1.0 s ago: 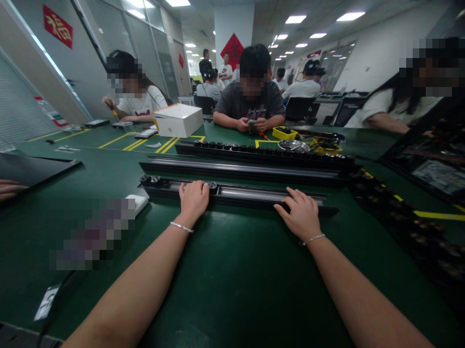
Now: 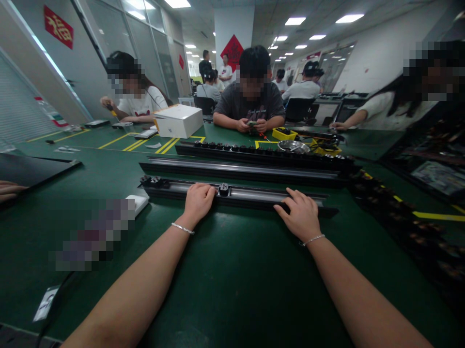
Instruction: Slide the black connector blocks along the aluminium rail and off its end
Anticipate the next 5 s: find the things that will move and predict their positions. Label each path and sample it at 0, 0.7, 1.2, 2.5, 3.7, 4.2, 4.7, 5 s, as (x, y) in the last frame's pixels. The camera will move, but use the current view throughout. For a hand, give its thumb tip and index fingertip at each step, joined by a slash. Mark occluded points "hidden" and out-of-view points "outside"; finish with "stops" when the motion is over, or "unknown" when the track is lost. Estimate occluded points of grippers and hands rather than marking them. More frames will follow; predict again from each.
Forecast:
black connector block: (224, 189) (230, 191) (232, 190) (236, 190) (244, 190) (246, 191) stops
left hand: (214, 188)/(217, 194) (219, 190)/(223, 193) (222, 197)/(225, 195) (224, 198)/(229, 193) (224, 197)/(226, 196) stops
right hand: (276, 205)/(281, 206) (276, 205)/(281, 206) (275, 206)/(278, 201) (231, 191)/(234, 186) (242, 191)/(243, 187) (244, 191)/(245, 187) stops

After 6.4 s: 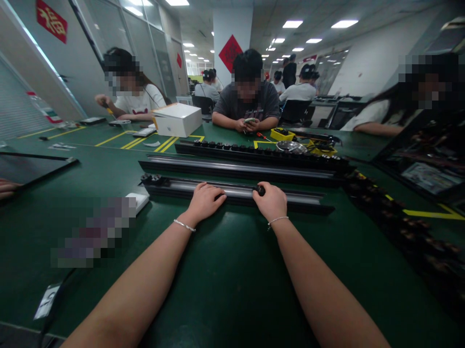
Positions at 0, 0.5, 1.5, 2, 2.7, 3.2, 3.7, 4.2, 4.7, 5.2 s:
black connector block: (260, 190) (265, 192) (271, 191) (276, 193) (282, 193) (285, 193) (288, 193) (292, 194) stops
right hand: (257, 191)/(257, 188) (261, 192)/(261, 187) (267, 192)/(272, 183) (270, 193)/(273, 191) (276, 194)/(281, 191) (280, 195)/(284, 192) (284, 195)/(288, 191) (286, 196)/(293, 191) stops

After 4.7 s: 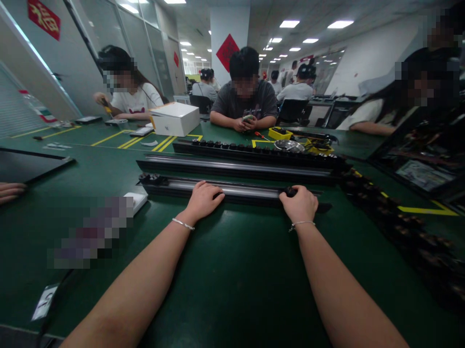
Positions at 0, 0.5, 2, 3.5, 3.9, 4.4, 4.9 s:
black connector block: (291, 192) (293, 192) (304, 192) (320, 194) (324, 195) (328, 196) (334, 197)
right hand: (285, 194)/(292, 190) (285, 193)/(293, 189) (298, 194)/(303, 188) (311, 197)/(321, 189) (315, 198)/(323, 191) (318, 198)/(326, 191) (323, 198)/(332, 192)

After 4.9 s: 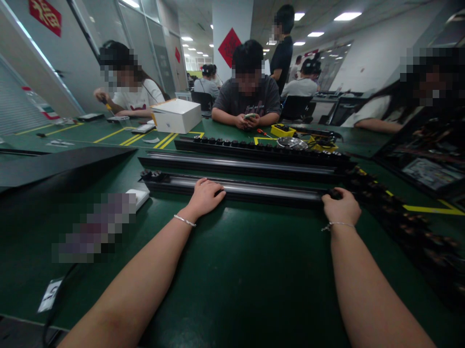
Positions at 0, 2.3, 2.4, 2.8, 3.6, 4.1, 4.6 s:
left hand: (225, 192)/(224, 193) (221, 188)/(223, 189) (216, 184)/(218, 183) (187, 177)/(175, 166) (179, 179)/(167, 170) (179, 180)/(165, 169) (177, 179)/(163, 169)

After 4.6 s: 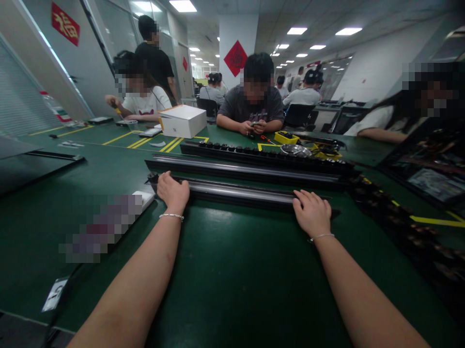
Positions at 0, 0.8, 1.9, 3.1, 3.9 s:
black connector block: hidden (179, 179) (188, 179) (196, 181) (202, 181)
left hand: (183, 182)/(169, 172) (184, 182)/(177, 172) (193, 182)/(186, 175) (203, 184)/(195, 179) (208, 185)/(201, 180)

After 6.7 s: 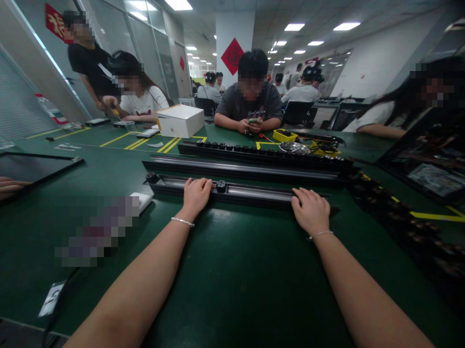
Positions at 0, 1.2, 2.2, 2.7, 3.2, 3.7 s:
black connector block: (221, 186) (227, 187) (234, 187) (235, 188) (238, 189) (239, 189)
left hand: (211, 180)/(213, 189) (218, 186)/(220, 189) (219, 191)/(226, 191) (220, 193)/(228, 192) (226, 201)/(231, 191) (225, 201)/(231, 193)
right hand: (295, 197)/(293, 191) (295, 197)/(293, 190) (295, 198)/(294, 190) (266, 204)/(261, 197) (254, 205)/(243, 192) (256, 206)/(245, 192)

